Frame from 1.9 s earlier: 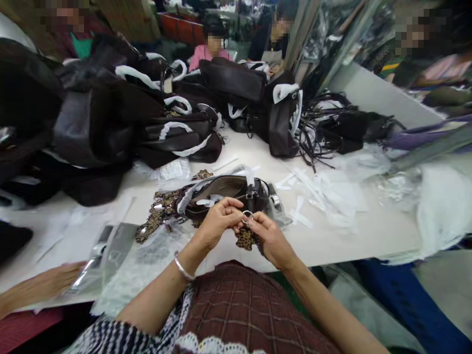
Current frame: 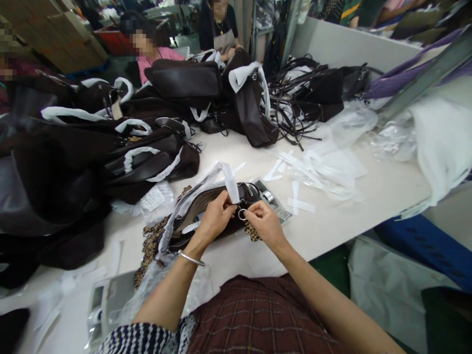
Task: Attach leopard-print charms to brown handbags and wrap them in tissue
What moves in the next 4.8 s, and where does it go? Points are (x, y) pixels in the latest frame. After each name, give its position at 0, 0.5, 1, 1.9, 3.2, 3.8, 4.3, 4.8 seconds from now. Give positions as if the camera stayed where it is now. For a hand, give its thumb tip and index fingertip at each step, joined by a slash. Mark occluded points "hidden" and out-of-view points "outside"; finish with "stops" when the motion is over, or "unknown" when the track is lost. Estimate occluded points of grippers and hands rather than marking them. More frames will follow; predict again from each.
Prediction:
brown handbag with wrapped handle: (206, 212) (204, 214) (204, 214) (204, 215) (211, 222) (210, 219) (206, 215) (206, 218)
leopard-print charm with ring: (251, 230) (251, 229) (250, 229) (249, 230) (258, 243) (232, 230) (221, 221) (223, 237)
left hand: (236, 207)/(237, 204) (234, 212)/(236, 210) (235, 213)/(240, 208) (232, 212)/(235, 210) (239, 232)/(237, 231) (236, 225)/(234, 221) (225, 215)/(222, 211) (229, 230)/(231, 221)
right hand: (245, 212)/(248, 212) (247, 211)/(246, 213) (244, 210)/(245, 213) (244, 210)/(241, 213) (251, 246)/(253, 233) (269, 239)/(267, 229) (256, 237)/(259, 214) (259, 245)/(261, 238)

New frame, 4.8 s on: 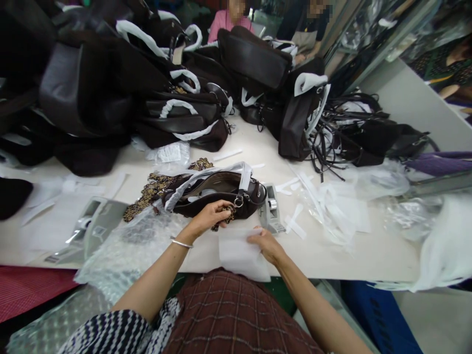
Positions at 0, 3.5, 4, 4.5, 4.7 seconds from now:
white tissue sheet: (243, 252) hidden (237, 238) stops
left hand: (233, 213)/(235, 207) (218, 252)/(217, 245) (238, 217)/(235, 219) (236, 218)/(233, 214) (242, 218)/(236, 215)

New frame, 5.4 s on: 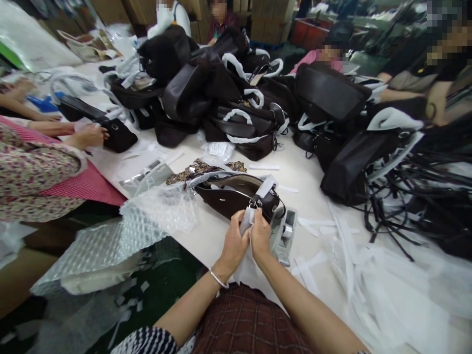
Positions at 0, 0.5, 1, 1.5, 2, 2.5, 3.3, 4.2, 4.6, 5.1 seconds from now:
white tissue sheet: (246, 241) (243, 251) (241, 253) (242, 255) (246, 240) (240, 240) (241, 234) (238, 231) (232, 236) (236, 238)
left hand: (248, 229)/(246, 214) (249, 216)/(247, 222) (246, 213)/(243, 213) (245, 224)/(243, 225) (245, 231)/(244, 221) (243, 226)/(238, 221) (244, 228)/(237, 221) (241, 226)/(236, 221) (238, 227)/(234, 223) (240, 230)/(237, 225)
right hand: (260, 208)/(247, 214) (256, 211)/(249, 221) (251, 216)/(246, 216) (251, 215)/(244, 215) (252, 212)/(246, 215) (254, 219)/(247, 220) (290, 250)/(287, 251) (276, 271)/(274, 271) (240, 221)/(245, 217) (240, 216)/(251, 213)

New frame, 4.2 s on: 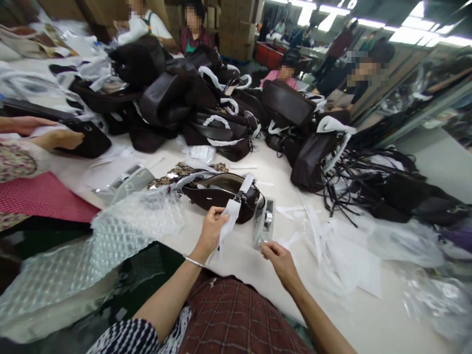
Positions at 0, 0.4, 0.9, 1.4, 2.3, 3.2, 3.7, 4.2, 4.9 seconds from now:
white tissue sheet: (228, 220) (223, 225) (226, 228) (227, 225) (225, 222) (226, 229) stops
left hand: (231, 215)/(225, 213) (227, 216)/(224, 214) (229, 219)/(227, 216) (228, 218)/(223, 216) (225, 221)/(218, 212) (224, 234)/(224, 230) (222, 237)/(221, 235) (220, 243)/(224, 236) (223, 247)/(224, 246)
right hand: (263, 248)/(261, 250) (229, 211)/(233, 207) (228, 208)/(238, 205) (246, 210)/(246, 217) (243, 211)/(236, 204) (229, 217)/(228, 217) (229, 231)/(220, 235) (221, 235)/(220, 232) (226, 220)/(224, 219)

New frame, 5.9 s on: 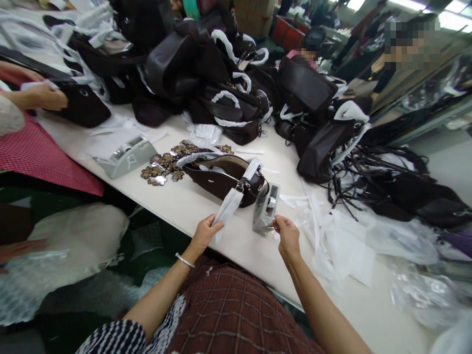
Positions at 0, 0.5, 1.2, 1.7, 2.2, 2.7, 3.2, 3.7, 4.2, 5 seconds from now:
left hand: (224, 223)/(223, 219) (225, 223)/(224, 221) (222, 221)/(223, 220) (224, 224)/(225, 219) (223, 220)/(221, 208) (226, 221)/(214, 201) (223, 219)/(226, 216) (225, 219)/(229, 217) (230, 219)/(227, 204) (241, 196)/(237, 197)
right hand: (276, 217)/(276, 220) (265, 238)/(267, 243) (220, 215)/(227, 213) (224, 214)/(235, 212) (227, 215)/(224, 216) (217, 207)/(221, 205) (240, 194)/(239, 196) (237, 197)/(236, 200) (279, 216)/(279, 217) (278, 228)/(277, 233)

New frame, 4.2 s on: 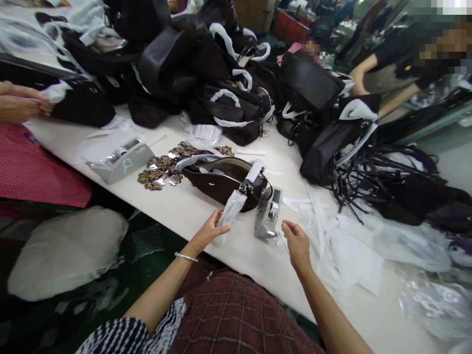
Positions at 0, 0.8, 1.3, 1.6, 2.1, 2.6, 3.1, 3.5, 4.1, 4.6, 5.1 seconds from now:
white tissue sheet: (231, 211) (229, 218) (228, 223) (222, 226) (222, 228) (229, 220) (223, 222) (225, 217) stops
left hand: (230, 227)/(227, 210) (241, 204)/(238, 204) (238, 202)/(237, 208) (236, 204)/(236, 209) (234, 201)/(235, 204) (236, 208)/(230, 194) (219, 216)/(221, 206) (225, 237)/(226, 229) (206, 221)/(205, 211) (189, 161)/(186, 155) (194, 148)/(194, 147)
right hand: (282, 224)/(282, 224) (281, 238)/(280, 242) (263, 245)/(264, 248) (242, 211)/(249, 208) (239, 202)/(240, 210) (234, 202)/(232, 203) (230, 201)/(225, 201) (231, 193)/(225, 198) (237, 213)/(237, 214) (253, 168)/(267, 161) (248, 171)/(258, 157)

